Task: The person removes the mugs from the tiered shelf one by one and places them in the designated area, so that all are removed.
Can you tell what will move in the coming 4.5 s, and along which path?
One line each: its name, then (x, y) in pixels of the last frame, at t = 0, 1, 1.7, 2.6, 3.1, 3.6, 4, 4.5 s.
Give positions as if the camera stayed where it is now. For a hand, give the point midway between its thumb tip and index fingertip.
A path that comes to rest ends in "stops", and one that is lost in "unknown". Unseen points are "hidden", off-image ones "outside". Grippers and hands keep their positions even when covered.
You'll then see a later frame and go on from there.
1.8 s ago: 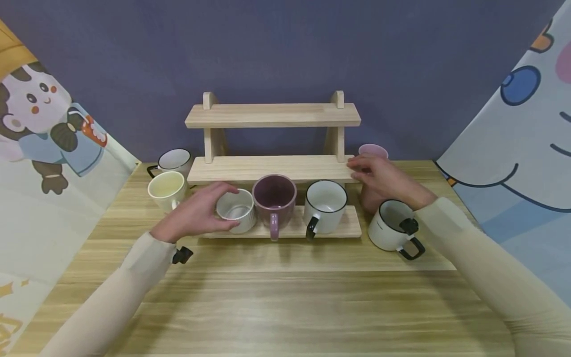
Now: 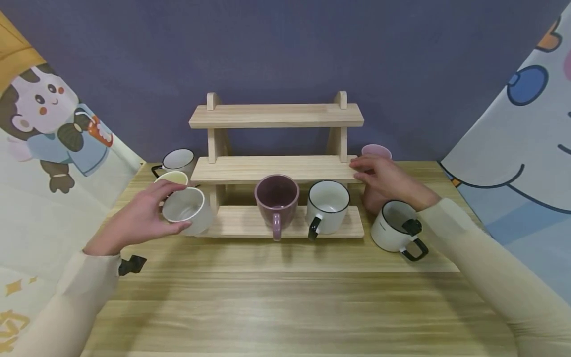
small white mug: (187, 211) (158, 225) (160, 228) (165, 221) stops
left hand: (188, 207) (156, 221) (159, 225) (164, 220) (163, 215) (180, 198) (205, 193) (247, 189)

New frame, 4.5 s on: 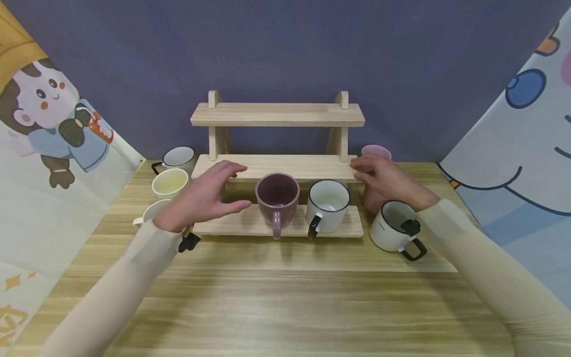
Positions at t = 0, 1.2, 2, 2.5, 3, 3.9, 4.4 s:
large purple mug: (277, 200) (278, 200) (276, 202) (260, 203) (233, 204) (178, 229) (160, 242)
left hand: (249, 188) (282, 195) (280, 199) (263, 199) (235, 199) (178, 224) (160, 239)

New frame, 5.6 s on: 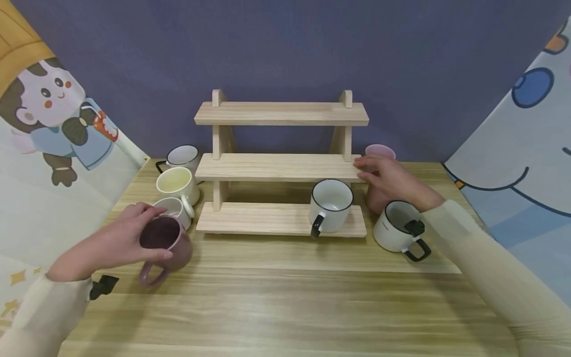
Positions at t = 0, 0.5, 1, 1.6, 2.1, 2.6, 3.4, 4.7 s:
large purple mug: (166, 244) (161, 247) (159, 247) (152, 251) stops
white mug with black rim and handle: (331, 205) (331, 205) (331, 205) (331, 205) (331, 205) (331, 205) (331, 205) (324, 219)
left hand: (168, 236) (165, 243) (168, 234) (199, 201) (201, 173) (202, 166) (200, 175) (200, 176)
right hand: (362, 170) (362, 170) (362, 170) (361, 171) (361, 171) (361, 170) (359, 184) (323, 210)

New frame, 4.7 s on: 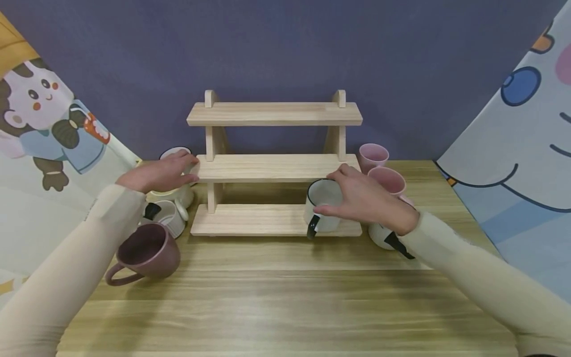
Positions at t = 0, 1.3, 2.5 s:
white mug with black rim and handle: (324, 205) (339, 232) (362, 259)
right hand: (324, 195) (338, 231) (365, 260)

